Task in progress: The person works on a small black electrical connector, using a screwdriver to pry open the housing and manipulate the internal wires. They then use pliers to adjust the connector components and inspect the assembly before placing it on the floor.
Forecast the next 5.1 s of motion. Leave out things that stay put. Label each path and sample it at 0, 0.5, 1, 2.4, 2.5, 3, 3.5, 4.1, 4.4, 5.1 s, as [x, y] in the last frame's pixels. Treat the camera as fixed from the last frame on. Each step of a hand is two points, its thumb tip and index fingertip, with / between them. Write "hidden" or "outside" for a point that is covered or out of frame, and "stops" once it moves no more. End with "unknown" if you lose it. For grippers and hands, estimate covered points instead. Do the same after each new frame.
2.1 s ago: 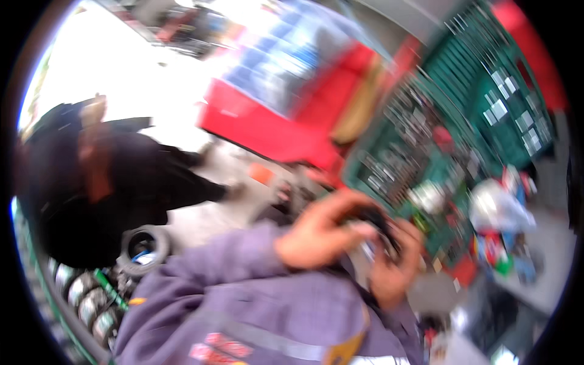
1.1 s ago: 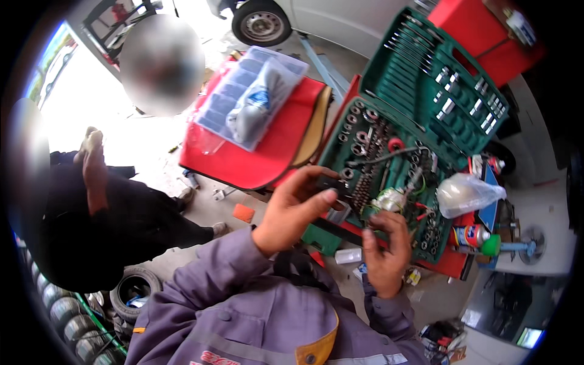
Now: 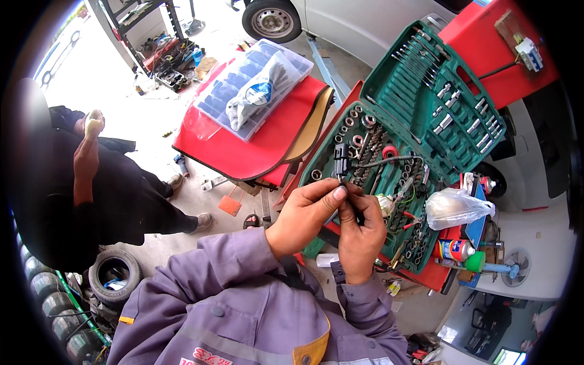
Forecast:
black connector with sensor cable: [341, 161] [387, 190] [391, 215] [350, 228] [349, 229] [351, 216] [351, 212] [338, 201] [331, 209] [358, 218]
clear-handled tester screwdriver with green lead: [404, 188] [404, 188] [404, 188] [404, 188] [404, 188] [404, 188] [404, 188] [404, 188] [403, 195] [326, 210]
left hand: [344, 193]/[355, 189] [362, 223]/[364, 209] [366, 225]/[373, 221] [345, 238]/[359, 213] [344, 241]/[359, 215] [342, 229]/[356, 204] [338, 227]/[354, 202] [335, 212]/[343, 197] [331, 216]/[338, 204] [359, 225]/[363, 214]
right hand: [341, 202]/[347, 197] [380, 199]/[382, 179] [404, 221]/[390, 194] [338, 227]/[351, 206] [334, 229]/[347, 206] [335, 225]/[354, 201] [337, 222]/[353, 197] [417, 185]/[426, 177] [412, 193]/[419, 205] [351, 234]/[373, 222]

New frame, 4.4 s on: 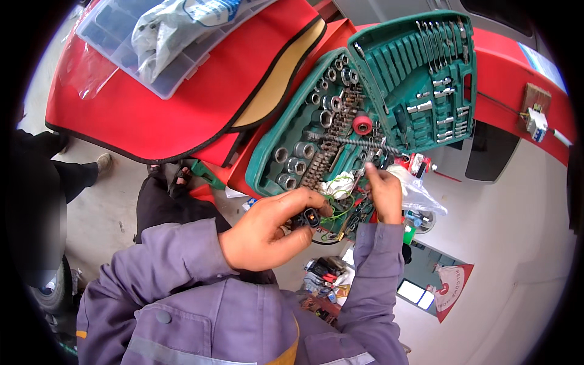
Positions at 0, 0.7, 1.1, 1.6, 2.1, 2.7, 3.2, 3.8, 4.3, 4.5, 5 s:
black connector with sensor cable: [308, 218] [332, 219] [336, 223] [329, 224] [327, 217] [333, 221] stops
clear-handled tester screwdriver with green lead: [362, 170] [359, 285] [357, 277] [337, 285] [365, 286] [345, 278] [359, 271] [363, 273] [366, 263] [364, 269] [374, 266]
left hand: [308, 227]/[320, 214] [333, 227]/[341, 217] [328, 232]/[341, 219] [351, 225]/[330, 220] [353, 218]/[330, 218] [355, 220]/[334, 219] [354, 222]/[335, 219] [354, 224]/[336, 220] [355, 221]/[336, 219] [351, 224]/[337, 220] [341, 234]/[337, 219]
right hand: [368, 167]/[370, 178] [351, 271]/[379, 262] [342, 251]/[360, 244] [324, 257]/[339, 248] [339, 262]/[359, 250] [324, 252]/[344, 246] [334, 249]/[353, 240] [367, 261]/[362, 259] [367, 249]/[362, 251] [364, 254]/[358, 254] [358, 245]/[363, 239]

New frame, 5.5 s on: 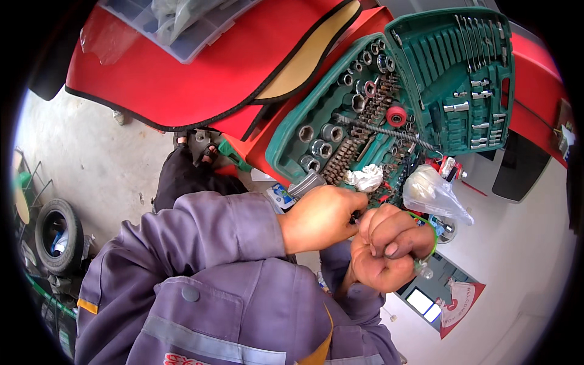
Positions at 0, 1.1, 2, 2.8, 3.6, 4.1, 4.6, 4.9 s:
black connector with sensor cable: [355, 217] [386, 214] [379, 228] [381, 210] [354, 245] [346, 242] [343, 234] [351, 269]
clear-handled tester screwdriver with green lead: [406, 255] [409, 187] [415, 189] [396, 154] stops
left hand: [360, 228]/[355, 213] [376, 224]/[367, 232] [366, 243]/[361, 249] [383, 229]/[383, 193] [369, 214]/[356, 222] [368, 206]/[356, 211] [330, 245]/[337, 224] [325, 276]/[334, 269]
right hand: [393, 250]/[393, 247] [437, 179]/[433, 177] [441, 185]/[437, 177] [364, 227]/[367, 219] [356, 271]/[360, 250] [341, 257]/[351, 243] [348, 253]/[362, 235] [337, 284]/[347, 258]

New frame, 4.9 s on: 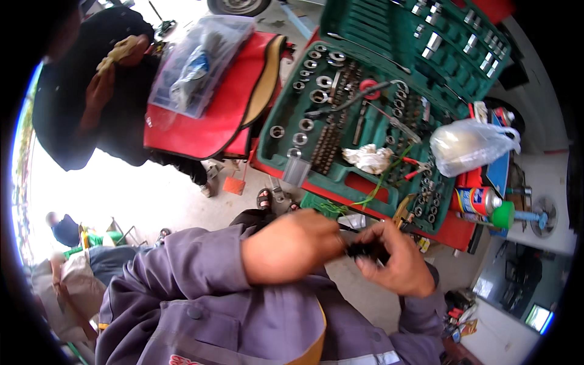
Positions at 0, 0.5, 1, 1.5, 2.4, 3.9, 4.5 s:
black connector with sensor cable: [365, 250] [350, 307] [365, 263] [367, 262] [342, 325] [386, 243] [336, 187]
left hand: [330, 258]/[337, 247] [323, 313]/[321, 304] [337, 273]/[342, 270] [334, 271]/[345, 270] [316, 326]/[325, 315] [345, 258]/[356, 248] [301, 227]/[316, 202]
right hand: [350, 269]/[360, 238] [336, 320]/[356, 307] [349, 282]/[353, 265] [364, 276]/[357, 262] [336, 329]/[354, 314] [386, 252]/[393, 219] [441, 212]/[451, 194]

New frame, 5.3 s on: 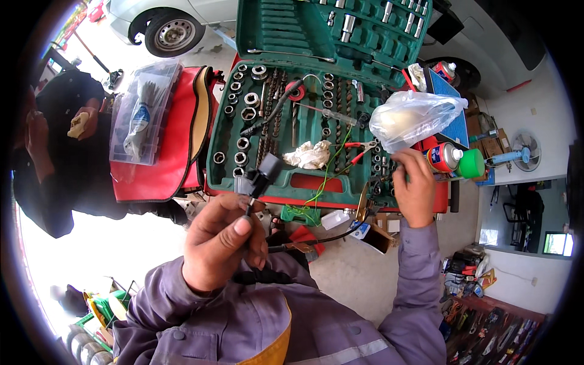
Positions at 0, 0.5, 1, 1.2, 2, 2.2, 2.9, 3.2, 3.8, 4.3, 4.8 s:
black connector with sensor cable: [265, 175] [273, 189] [273, 191] [270, 187] [175, 180] [169, 190] [237, 249] [167, 231] [167, 267] [128, 245] [62, 208]
plastic bag of buns: [413, 120] [402, 89] [395, 91] stops
left hand: [240, 222]/[253, 205] [250, 231]/[261, 218] [252, 229]/[260, 217] [251, 226]/[258, 215] [178, 208]/[191, 204] [172, 219]/[181, 214] [218, 269]/[218, 262] [165, 250]/[169, 249] [167, 279]/[169, 278] [129, 264]/[134, 264] [73, 226]/[76, 219]
right hand: [396, 170]/[393, 157] [396, 112]/[389, 91] [392, 140]/[400, 133] [393, 133]/[397, 127] [226, 278]/[225, 270] [217, 281]/[206, 271] [262, 227]/[265, 210] [265, 162]/[272, 154] [206, 281]/[207, 275] [313, 119]/[323, 107] [297, 90]/[301, 94]

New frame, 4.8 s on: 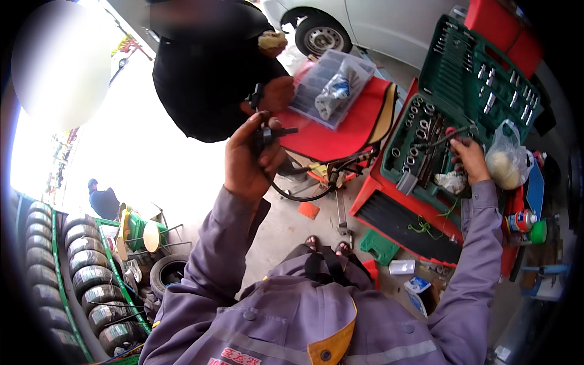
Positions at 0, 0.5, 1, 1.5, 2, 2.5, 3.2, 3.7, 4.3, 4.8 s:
black connector with sensor cable: [256, 96] [269, 86] [355, 186] [347, 145] [348, 146] [293, 166] [211, 186] [205, 169] [187, 146] [198, 152]
black corrugated wire pigtail: [444, 139] [445, 165] [443, 207] [405, 198] [358, 210] [308, 217] [238, 221] [216, 187] [190, 158] [187, 171]
left hand: [253, 119]/[266, 116] [267, 124]/[280, 114] [360, 192]/[361, 205] [354, 157]/[358, 160] [357, 159]/[359, 166] [304, 180]/[307, 185] [218, 193]/[225, 198] [200, 182]/[216, 170] [185, 152]/[193, 143] [195, 157]/[208, 154]
right hand: [454, 137]/[453, 141] [477, 136]/[466, 140] [425, 205]/[414, 208] [400, 184]/[389, 196] [358, 202]/[345, 208] [315, 236]/[310, 228] [247, 245]/[252, 240] [232, 207]/[233, 207] [204, 173]/[208, 176] [205, 186]/[216, 181]

